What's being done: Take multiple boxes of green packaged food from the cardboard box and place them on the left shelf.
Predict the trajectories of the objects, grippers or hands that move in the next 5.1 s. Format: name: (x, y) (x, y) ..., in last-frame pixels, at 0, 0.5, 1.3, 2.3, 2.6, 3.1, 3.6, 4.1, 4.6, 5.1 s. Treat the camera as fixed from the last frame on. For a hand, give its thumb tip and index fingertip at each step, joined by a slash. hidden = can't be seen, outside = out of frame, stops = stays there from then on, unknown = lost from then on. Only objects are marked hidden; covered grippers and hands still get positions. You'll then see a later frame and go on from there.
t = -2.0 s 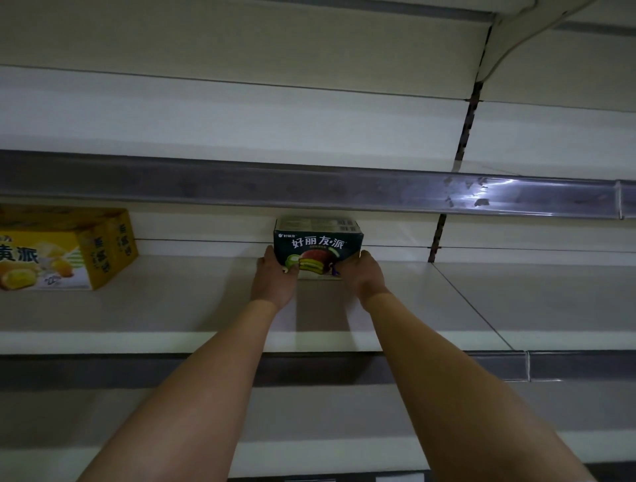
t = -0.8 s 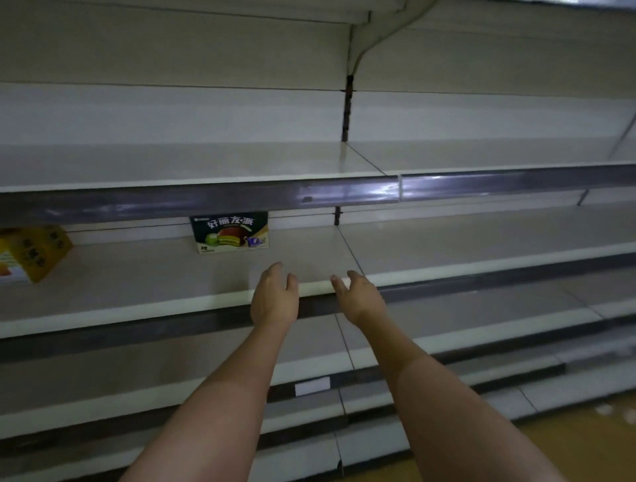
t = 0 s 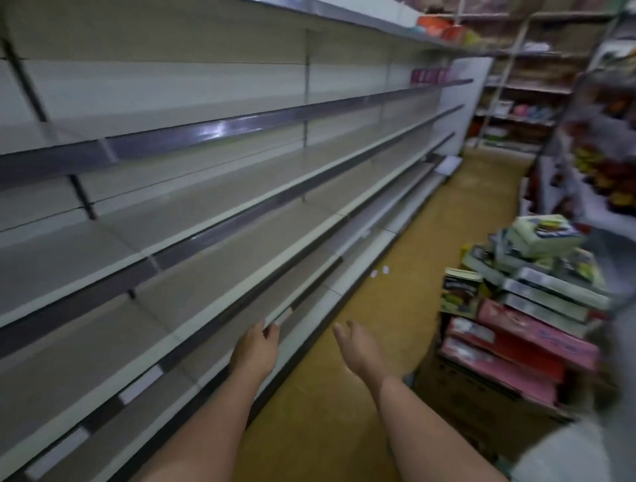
large green Orion pie box: (561, 288) (561, 288) (561, 288) (557, 282) (572, 279) (574, 286) (517, 285) (424, 281) (286, 330) (146, 376)
left hand: (274, 319)/(266, 320) (463, 315)/(443, 311) (520, 277)/(502, 258) (521, 287)/(522, 274) (529, 289)/(531, 259) (540, 268)/(532, 260) (462, 258)/(475, 268) (409, 269)/(421, 284) (265, 328)/(247, 334) (141, 439)/(111, 423)
right hand: (335, 323)/(348, 322) (539, 331)/(541, 333) (584, 292)/(600, 283) (590, 298)/(578, 279) (605, 296)/(596, 280) (595, 286)/(595, 278) (532, 280)/(526, 289) (422, 301)/(413, 310) (301, 328)/(294, 331) (196, 332)/(206, 311)

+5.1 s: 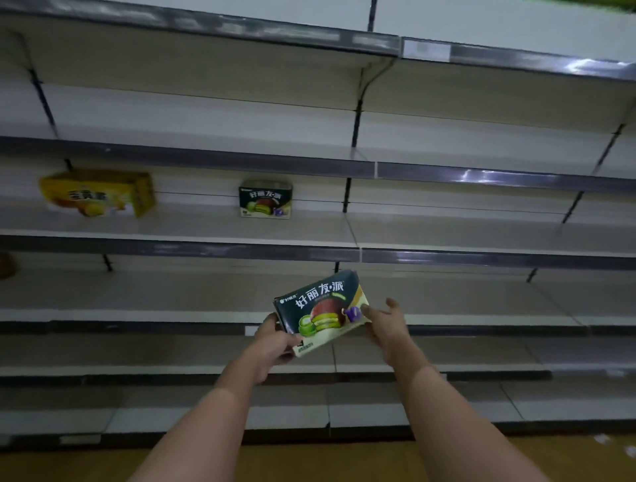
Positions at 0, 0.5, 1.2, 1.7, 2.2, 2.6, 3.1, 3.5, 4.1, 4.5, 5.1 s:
large green Orion pie box: (322, 311) (285, 245) (264, 210) stops
left hand: (300, 343)/(294, 322) (260, 257)/(252, 244) (244, 217)/(232, 197) (249, 214)/(235, 205) (248, 212)/(240, 204) (244, 211)/(241, 206) (246, 215)/(239, 208) (282, 228)/(279, 224) (355, 274)/(357, 279) (456, 352)/(457, 350) outside
right hand: (361, 309)/(376, 302) (316, 247)/(317, 251) (287, 215)/(290, 217) (281, 210)/(285, 212) (282, 211)/(285, 216) (281, 212)/(291, 213) (288, 225)/(298, 219) (326, 238)/(335, 230) (405, 303)/(421, 297) (534, 424)/(565, 427) outside

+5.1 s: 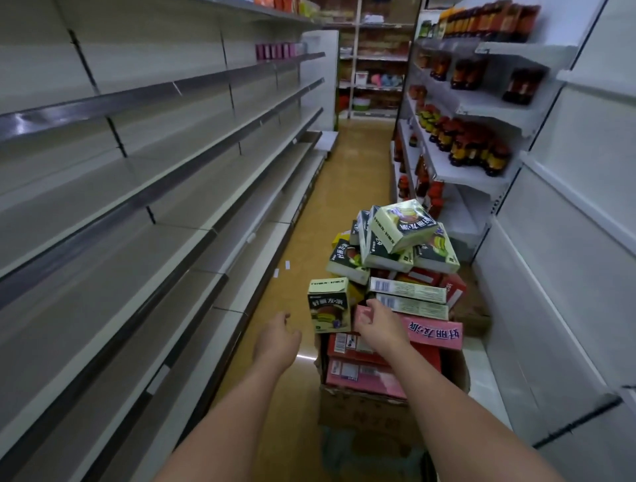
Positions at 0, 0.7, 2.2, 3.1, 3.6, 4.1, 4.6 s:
small green Orion pie box: (329, 305) (333, 304) (149, 304) outside outside outside outside
left hand: (298, 326)/(287, 308) (317, 306)/(317, 275) (109, 311)/(170, 319) outside outside outside outside
right hand: (357, 317)/(365, 302) (337, 304)/(351, 284) (165, 301)/(153, 320) outside outside outside outside

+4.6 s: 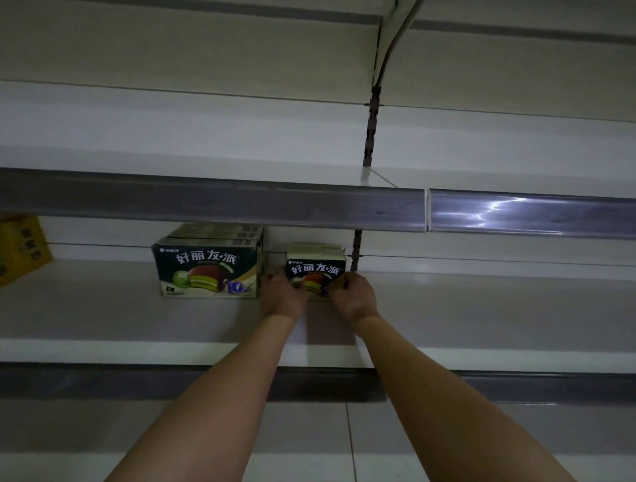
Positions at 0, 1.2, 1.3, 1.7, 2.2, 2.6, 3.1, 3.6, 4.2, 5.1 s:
small green Orion pie box: (315, 273) (306, 261) stops
left hand: (300, 283)/(290, 275) (297, 285)/(277, 261) (298, 289)/(280, 271) (331, 312)/(316, 300) (411, 386)/(404, 373) outside unknown
right hand: (333, 285)/(333, 283) (328, 287)/(345, 274) (336, 293)/(352, 280) (380, 324)/(390, 309) (509, 444)/(528, 411) outside unknown

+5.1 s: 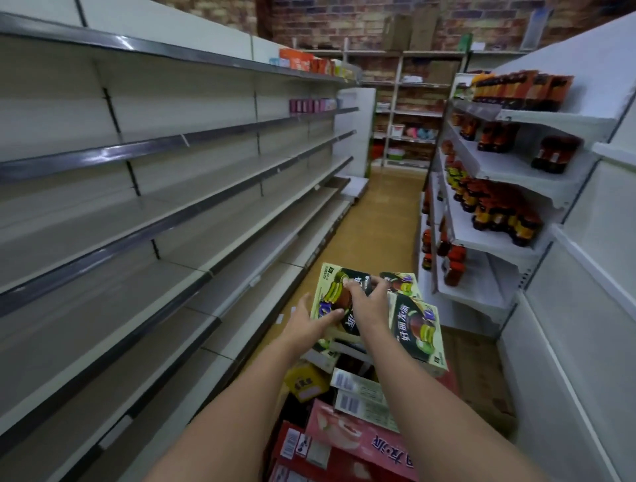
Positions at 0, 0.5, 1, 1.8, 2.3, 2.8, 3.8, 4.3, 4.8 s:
small green Orion pie box: (343, 298) (238, 313) (15, 431) outside outside outside outside outside outside
left hand: (345, 307)/(323, 301) (231, 325)/(233, 338) outside outside outside outside outside outside outside
right hand: (350, 279)/(365, 278) (244, 324)/(265, 327) (42, 415)/(77, 385) outside outside outside outside outside outside

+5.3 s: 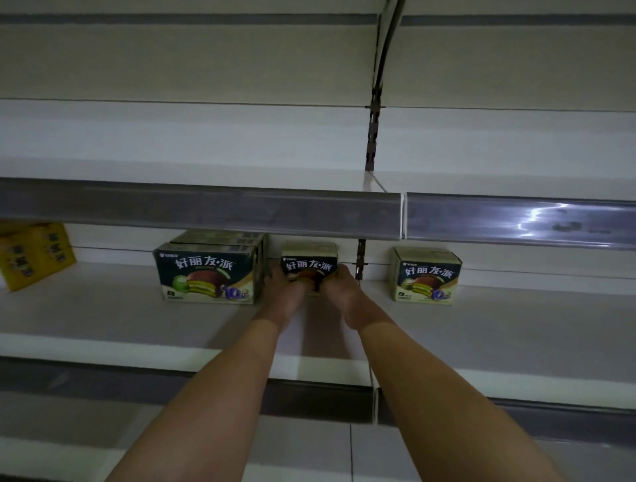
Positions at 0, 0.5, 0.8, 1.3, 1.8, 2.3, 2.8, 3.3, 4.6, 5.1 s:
small green Orion pie box: (309, 267) (399, 291) (448, 302) (441, 293) (446, 292) (448, 297) (448, 297) hidden hidden hidden
left hand: (321, 282)/(290, 260) (384, 302)/(369, 275) (425, 311)/(413, 285) (417, 291)/(411, 275) (405, 294)/(386, 286) (439, 332)/(428, 320) outside unknown
right hand: (313, 283)/(321, 273) (428, 286)/(435, 285) (480, 300)/(483, 299) (461, 296)/(461, 291) (465, 298)/(464, 293) (535, 352)/(545, 337) outside unknown

